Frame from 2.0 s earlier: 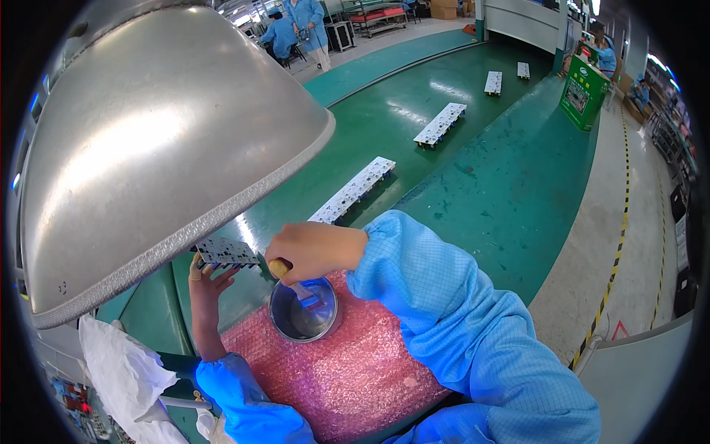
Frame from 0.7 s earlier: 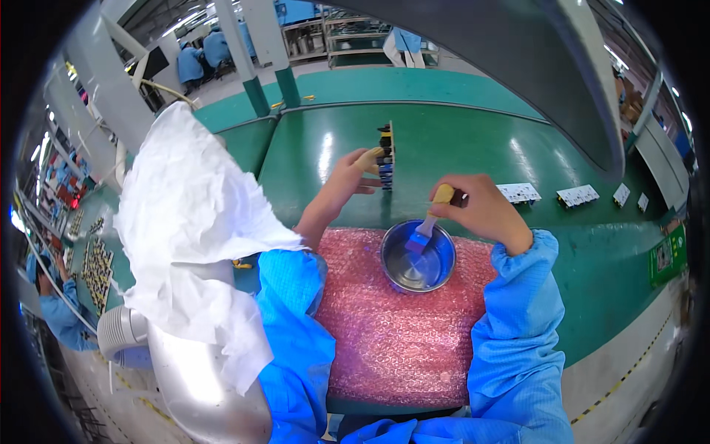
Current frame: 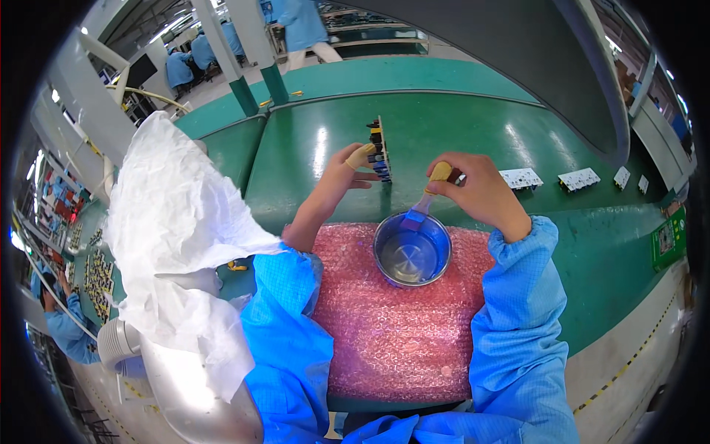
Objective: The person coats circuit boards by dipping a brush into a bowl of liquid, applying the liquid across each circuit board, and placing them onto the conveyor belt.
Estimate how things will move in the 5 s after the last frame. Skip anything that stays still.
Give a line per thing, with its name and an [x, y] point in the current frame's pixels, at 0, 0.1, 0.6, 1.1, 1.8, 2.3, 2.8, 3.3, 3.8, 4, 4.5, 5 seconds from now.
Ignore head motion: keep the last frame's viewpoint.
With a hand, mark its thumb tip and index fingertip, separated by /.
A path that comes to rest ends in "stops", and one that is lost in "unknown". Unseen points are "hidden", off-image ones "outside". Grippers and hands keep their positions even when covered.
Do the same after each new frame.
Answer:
brush with yellow wooden handle: [427, 199] [428, 196] [436, 189] [429, 194] [434, 202] [438, 190] [452, 167] [444, 132] [425, 151] [441, 144] [469, 138] [466, 142]
long white circuit board: [380, 150] [380, 150] [380, 152] [381, 152] [364, 147] [375, 150] [377, 150] [399, 154] [399, 158] [397, 151] [388, 150] [383, 144]
left hand: [367, 146]/[376, 148] [365, 145]/[376, 148] [362, 147]/[372, 146] [360, 143]/[374, 146] [341, 142]/[357, 141] [354, 146]/[365, 144] [358, 142]/[368, 145] [361, 149]/[390, 142] [372, 156]/[404, 146] [367, 150]/[396, 141] [336, 147]/[379, 132] [322, 146]/[367, 123]
right hand: [435, 187]/[438, 178] [435, 185]/[438, 175] [445, 178]/[448, 171] [435, 183]/[438, 173] [432, 197]/[436, 187] [442, 179]/[448, 173] [465, 154]/[463, 151] [483, 125]/[470, 120] [461, 136]/[449, 133] [470, 133]/[463, 130] [496, 125]/[492, 121] [509, 125]/[507, 125]

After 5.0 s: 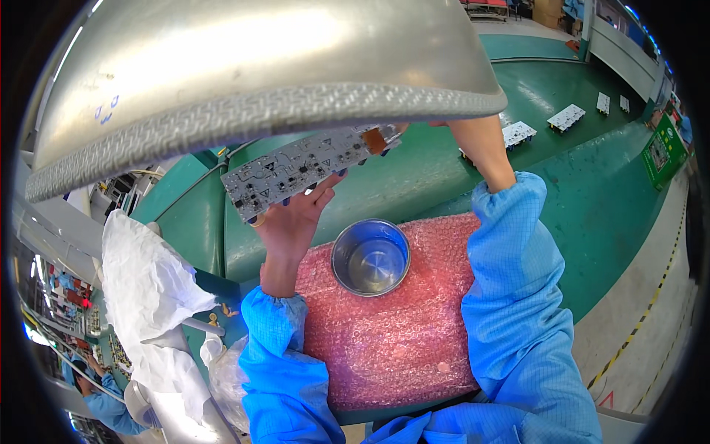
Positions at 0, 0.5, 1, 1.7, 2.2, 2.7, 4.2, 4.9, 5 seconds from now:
brush with yellow wooden handle: [393, 131] [358, 133] [363, 138] [401, 130] [394, 135] [386, 140] [379, 158] [349, 181] [357, 178]
long white circuit board: [308, 165] [332, 171] [350, 177] [297, 159] [299, 158] [314, 163] [325, 165] stops
left hand: [247, 190]/[290, 149] [276, 183]/[320, 155] [307, 189]/[337, 166] [239, 186]/[284, 150] [238, 181]/[283, 149] [257, 183]/[297, 154] [288, 182]/[318, 160] [285, 187]/[311, 168] [285, 187]/[309, 168]
right hand: [430, 95]/[433, 95] [411, 98]/[403, 94] [392, 114]/[384, 113] [416, 131]/[410, 119] [408, 130]/[403, 117] [393, 142]/[388, 129] [381, 168]/[372, 153] [372, 185]/[361, 173] [380, 181]/[371, 168]

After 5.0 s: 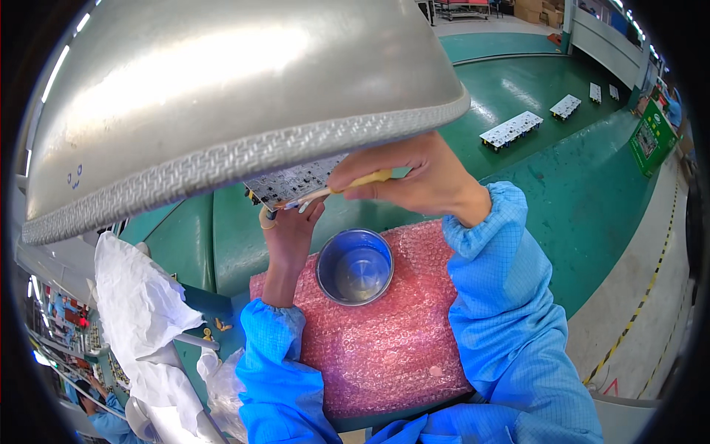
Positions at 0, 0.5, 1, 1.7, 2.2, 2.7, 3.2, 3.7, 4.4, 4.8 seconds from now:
brush with yellow wooden handle: [331, 190] [323, 170] [373, 140] [399, 118] [385, 136] [347, 168] [350, 171] [350, 170] [347, 173] [343, 174]
long white circuit board: [302, 178] [328, 176] [371, 166] [338, 187] [404, 185] stops
left hand: [267, 200]/[291, 179] [270, 203]/[295, 175] [245, 207]/[279, 175] [254, 206]/[282, 199] [273, 224]/[270, 215] [281, 224]/[281, 219] [277, 225]/[278, 222] [278, 224]/[278, 220] stops
right hand: [354, 191]/[343, 179] [341, 142]/[338, 141] [388, 126]/[388, 129] [409, 110]/[412, 114] [392, 134]/[391, 130] [352, 169]/[356, 166] [354, 170]/[360, 168] [357, 172]/[359, 168] [356, 179]/[359, 175] [352, 182]/[356, 177]

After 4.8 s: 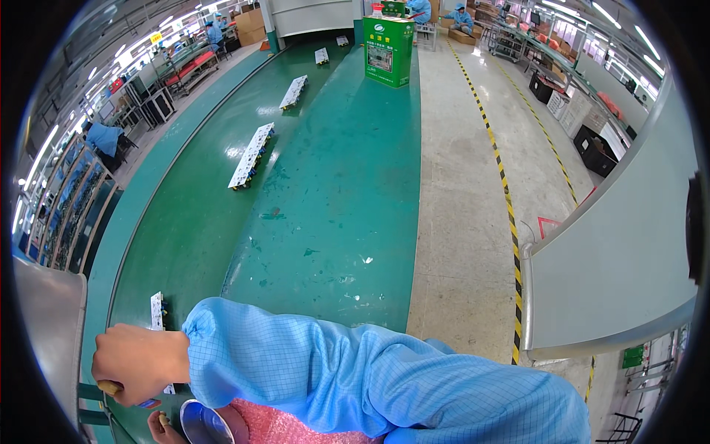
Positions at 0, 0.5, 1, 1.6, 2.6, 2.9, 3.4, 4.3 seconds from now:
brush with yellow wooden handle: [120, 392] [122, 395] [123, 397] [131, 400] [134, 406] stops
right hand: [129, 392]/[128, 385] [130, 394]/[131, 385] [133, 397]/[132, 388] [141, 403]/[137, 390] [143, 407]/[139, 398] [145, 404]/[141, 394] stops

